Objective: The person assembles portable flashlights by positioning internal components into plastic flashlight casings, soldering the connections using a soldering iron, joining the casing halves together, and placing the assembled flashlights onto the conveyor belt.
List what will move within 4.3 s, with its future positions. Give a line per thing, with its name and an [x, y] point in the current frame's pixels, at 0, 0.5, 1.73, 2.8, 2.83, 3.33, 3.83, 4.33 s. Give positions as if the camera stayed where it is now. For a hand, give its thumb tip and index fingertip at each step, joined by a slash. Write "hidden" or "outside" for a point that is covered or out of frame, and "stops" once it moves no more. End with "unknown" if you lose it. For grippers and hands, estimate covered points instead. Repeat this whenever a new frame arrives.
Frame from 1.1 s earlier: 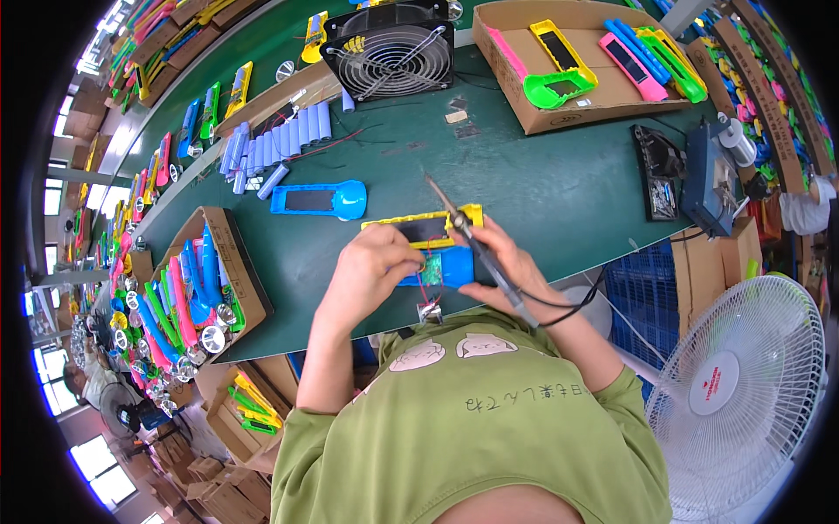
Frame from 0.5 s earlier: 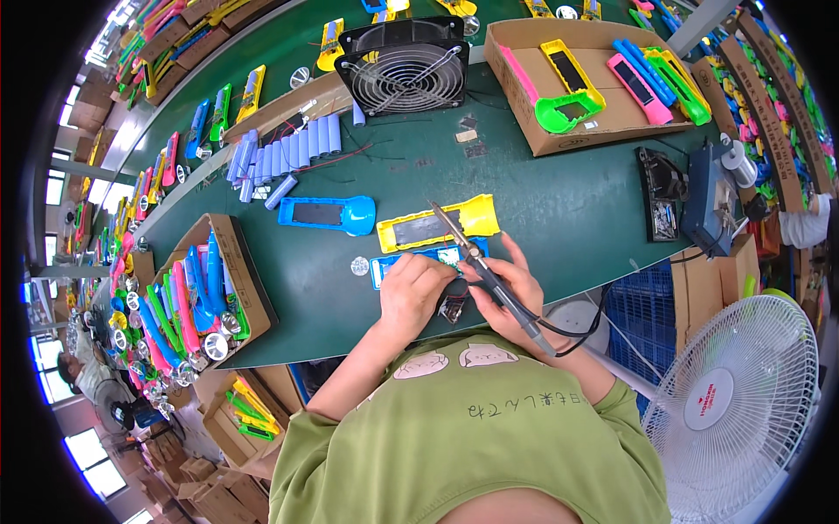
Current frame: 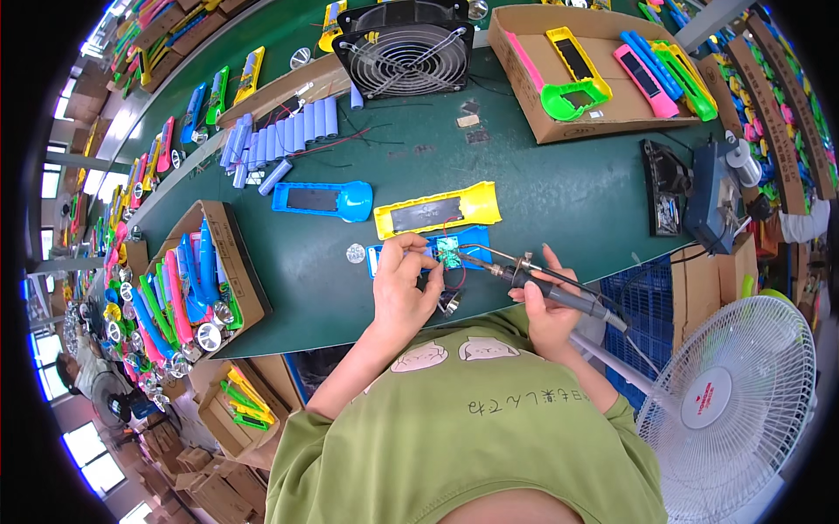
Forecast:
soldering iron: [537, 284] [536, 284] [543, 288] [541, 293] [541, 293] [541, 291] [553, 287] [725, 250]
left hand: [436, 269]/[430, 267] [435, 268]/[431, 267] [357, 298]/[372, 286] [432, 283]/[445, 267] [432, 284]/[445, 267] [432, 282]/[444, 268] [434, 282]/[447, 267] [427, 275]/[441, 266]
right hand: [521, 288]/[533, 272] [519, 281]/[529, 266] [528, 292]/[536, 273] [521, 293]/[531, 279] [521, 294]/[530, 279] [522, 289]/[532, 277] [534, 287]/[542, 270] [726, 251]/[727, 247]

